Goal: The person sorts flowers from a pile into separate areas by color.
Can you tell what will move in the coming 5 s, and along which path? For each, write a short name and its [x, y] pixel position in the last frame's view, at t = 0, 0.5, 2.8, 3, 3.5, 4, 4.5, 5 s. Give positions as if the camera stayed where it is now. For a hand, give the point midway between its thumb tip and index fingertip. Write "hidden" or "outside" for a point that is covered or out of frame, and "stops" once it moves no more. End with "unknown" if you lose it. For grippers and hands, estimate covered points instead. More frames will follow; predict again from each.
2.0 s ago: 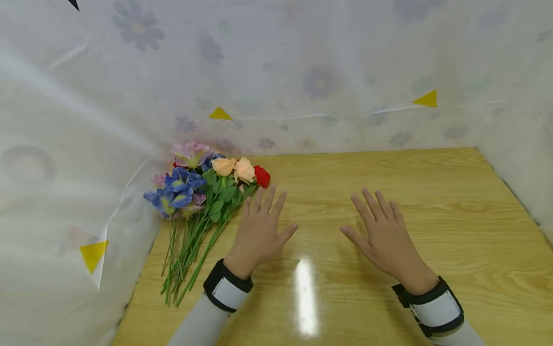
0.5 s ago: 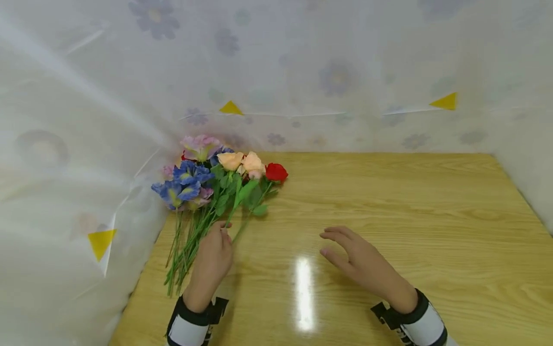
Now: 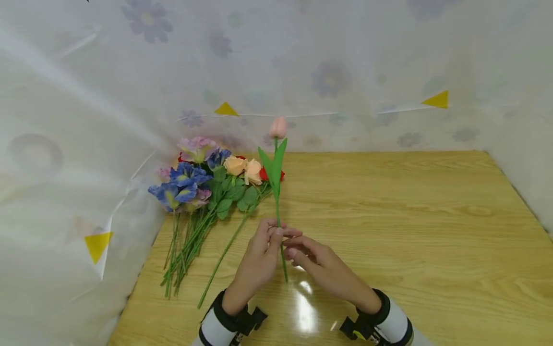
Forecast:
pink tulip: [276, 181] [294, 178] [496, 205] stops
red rose: [249, 205] [249, 205] [258, 169] [277, 159] [308, 148] [271, 163] [384, 155] [433, 181]
peach rose: [226, 188] [226, 188] [226, 188] [226, 188] [226, 188] [226, 188] [226, 188] [236, 204]
left hand: [287, 228] [284, 223] [245, 227] [266, 225] [320, 237] [303, 227] [205, 236] [203, 243]
right hand: [290, 248] [327, 233] [505, 224] [445, 218] [323, 261] [343, 248] [424, 230] [468, 239]

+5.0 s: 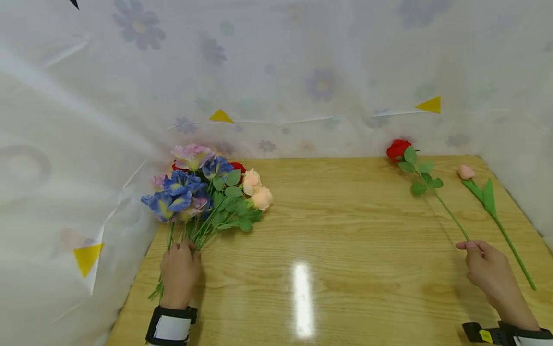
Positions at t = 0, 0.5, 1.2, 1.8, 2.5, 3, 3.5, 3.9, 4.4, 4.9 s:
red rose: [429, 185] [435, 190] [444, 196] stops
peach rose: [232, 213] [232, 204] [221, 174] [266, 174] [259, 188] [370, 167] [405, 191] [405, 195] stops
peach rose: [233, 199] [233, 199] [233, 199] [233, 199] [233, 199] [233, 199] [233, 199] [233, 199] [227, 197] [203, 166]
left hand: [198, 252] [201, 247] [221, 230] [291, 236] [301, 241] [206, 239] [195, 244] [193, 248] [189, 242] [187, 226]

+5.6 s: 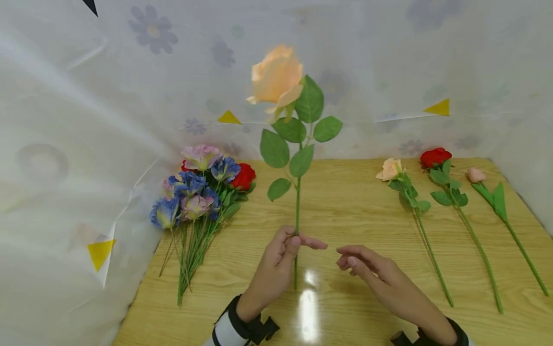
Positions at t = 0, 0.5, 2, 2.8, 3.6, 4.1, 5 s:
peach rose: [300, 159] [299, 178] [427, 188] [404, 200] [394, 205] stops
red rose: [228, 200] [228, 200] [228, 200] [219, 190] [255, 174] [317, 182] [375, 179]
left hand: [304, 240] [343, 244] [207, 246] [209, 233] [252, 231] [320, 247] [236, 231]
right hand: [348, 255] [345, 261] [452, 246] [440, 255] [403, 255] [330, 266] [393, 251]

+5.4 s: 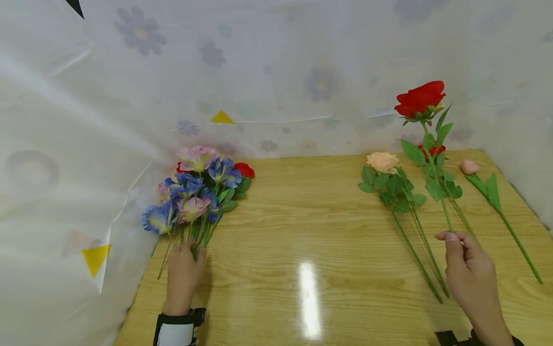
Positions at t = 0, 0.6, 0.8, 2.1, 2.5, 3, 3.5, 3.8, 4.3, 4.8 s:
red rose: [435, 171] [468, 193] [468, 195] [468, 210] stops
blue iris: [223, 177] [223, 177] [223, 177] [198, 149] [213, 128] [279, 129] [309, 145] [283, 149] [351, 161] [340, 180]
left hand: [201, 246] [198, 247] [198, 248] [192, 230] [223, 229] [306, 246] [329, 259] [302, 242] [213, 244] [208, 248]
right hand: [446, 237] [497, 254] [500, 258] [479, 259] [417, 242] [324, 262] [317, 275] [338, 262] [384, 240] [373, 251]

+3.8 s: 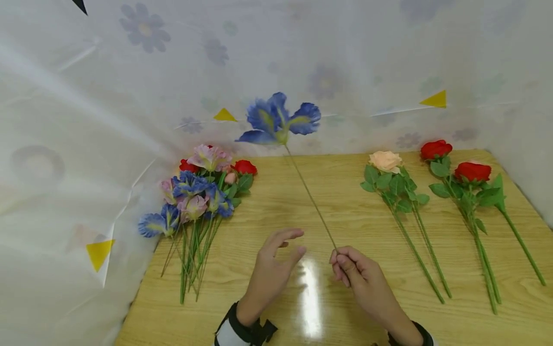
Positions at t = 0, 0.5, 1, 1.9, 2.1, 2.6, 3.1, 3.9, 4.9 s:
blue iris: [286, 147] [353, 160] [340, 177] [340, 166] stops
blue iris: [219, 205] [219, 205] [219, 205] [211, 192] [211, 188] [228, 182] [278, 189] [325, 173] [350, 188]
left hand: [304, 240] [216, 241] [211, 245] [202, 234] [205, 231] [242, 228] [301, 246] [255, 228] [196, 249]
right hand: [340, 260] [386, 239] [374, 250] [377, 255] [377, 255] [349, 256] [310, 276] [338, 264] [379, 255]

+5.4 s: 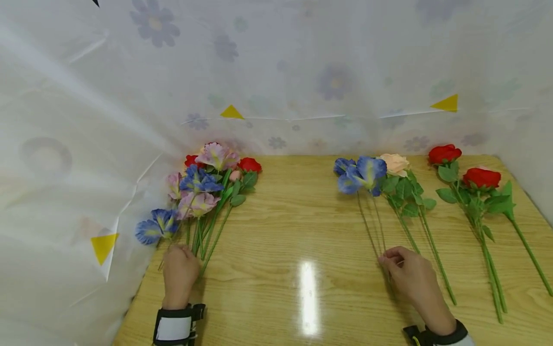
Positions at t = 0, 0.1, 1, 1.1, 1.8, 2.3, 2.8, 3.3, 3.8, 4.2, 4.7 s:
blue iris: [159, 229] [154, 228] [154, 204] [164, 199] [153, 185] [124, 214] [122, 178] [165, 218] stops
pink iris: [175, 185] [175, 185] [179, 171] [167, 164] [154, 144] [134, 138] [168, 139] [154, 104] [220, 118] [283, 174] [314, 195]
left hand: [189, 253] [186, 251] [177, 237] [174, 237] [157, 226] [147, 224] [134, 185] [151, 188] [246, 201] [305, 235] [322, 250]
right hand: [385, 258] [384, 259] [380, 262] [380, 262] [379, 262] [376, 261] [375, 261] [377, 260] [375, 257] [372, 260] [373, 263]

